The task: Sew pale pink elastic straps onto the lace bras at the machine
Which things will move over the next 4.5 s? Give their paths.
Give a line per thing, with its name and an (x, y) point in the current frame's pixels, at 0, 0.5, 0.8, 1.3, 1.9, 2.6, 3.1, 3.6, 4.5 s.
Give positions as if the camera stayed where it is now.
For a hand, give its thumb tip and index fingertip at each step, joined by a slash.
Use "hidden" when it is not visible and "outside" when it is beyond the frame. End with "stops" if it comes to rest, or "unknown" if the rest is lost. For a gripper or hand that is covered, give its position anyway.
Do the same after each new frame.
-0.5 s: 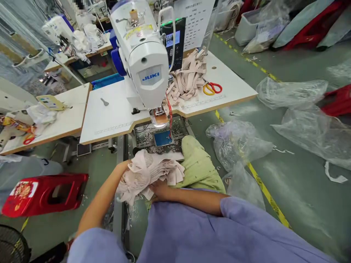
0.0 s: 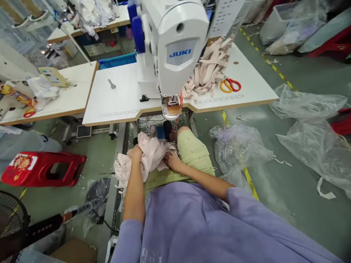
bundle of pale pink lace bras: (145, 159) (144, 158) (147, 155) (143, 166) (148, 157) (149, 152) (147, 149) stops
pale pink lace bra: hidden hidden hidden hidden hidden (157, 179) (208, 162) (179, 141) (189, 147)
left hand: (145, 151)/(142, 148) (151, 147)/(148, 145) (144, 149)/(141, 150) (147, 162)/(146, 164) (144, 168)/(143, 164) (151, 191)/(152, 191) (184, 138)/(180, 146) (159, 126)/(154, 127) (184, 140)/(185, 138)
right hand: (162, 162)/(163, 161) (164, 153)/(164, 153) (166, 138)/(165, 135) (147, 155)/(151, 155) (176, 127)/(175, 132) (162, 181)/(154, 171) (211, 158)/(209, 167) unknown

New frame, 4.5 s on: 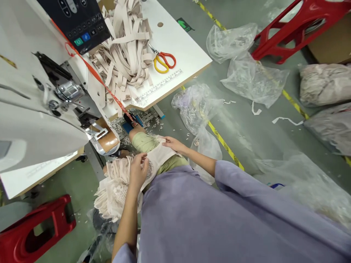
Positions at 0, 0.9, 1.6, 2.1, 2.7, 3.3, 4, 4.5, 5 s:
pale pink lace bra: (155, 158) (151, 156) (151, 158) (149, 161) (147, 164) (148, 166) (147, 161) (144, 164) (145, 170)
pale pink elastic strap: hidden hidden hidden hidden hidden hidden (140, 155) (137, 156) (149, 155)
left hand: (146, 159)/(146, 154) (152, 153)/(151, 150) (151, 159)/(150, 155) (145, 156)/(147, 158) (147, 159)/(150, 161) (148, 160)/(147, 162) (134, 153)/(141, 156) (132, 156)/(134, 154) (144, 159)/(145, 149)
right hand: (161, 144)/(160, 142) (152, 150)/(151, 148) (149, 150)/(154, 152) (148, 153)/(149, 152) (155, 163)/(155, 161) (155, 164)/(157, 164) (153, 153)/(152, 155) (147, 151)/(147, 154) (152, 163)/(147, 161)

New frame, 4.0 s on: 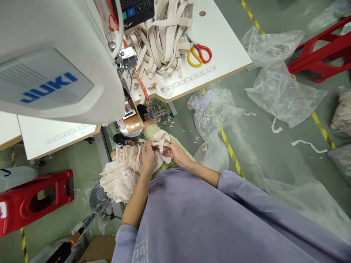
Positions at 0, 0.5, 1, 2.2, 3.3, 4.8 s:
pale pink lace bra: (160, 151) (157, 153) (157, 160) (158, 166) (159, 175) (167, 149)
pale pink elastic strap: (154, 145) (151, 144) (164, 145) (174, 138) (213, 123) hidden
left hand: (148, 141)/(154, 145) (147, 143)/(148, 142) (158, 148)/(160, 139) unknown
right hand: (167, 145)/(165, 147) (163, 141)/(161, 144) (166, 154)/(160, 151) (177, 145)/(177, 145) (203, 130)/(204, 127) (174, 91)/(171, 93)

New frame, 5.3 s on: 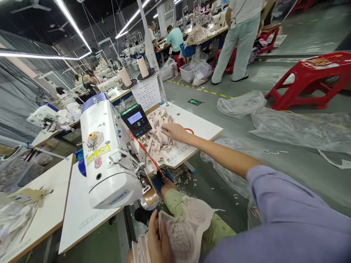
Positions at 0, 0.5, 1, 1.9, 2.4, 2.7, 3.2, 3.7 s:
pale pink lace bra: (185, 228) (190, 231) (179, 244) (162, 219) stops
pale pink elastic strap: hidden (178, 227) (173, 208) (156, 198) (157, 199) (157, 197) hidden hidden
left hand: (160, 221)/(158, 212) (189, 256)/outside (178, 213)/(193, 221) (152, 211)/(151, 199) (155, 212)/(159, 205) (151, 206)/(155, 201) stops
right hand: (163, 135)/(163, 136) (182, 223)/(182, 222) (173, 199)/(167, 212) (151, 183)/(154, 180) (149, 182)/(147, 181) stops

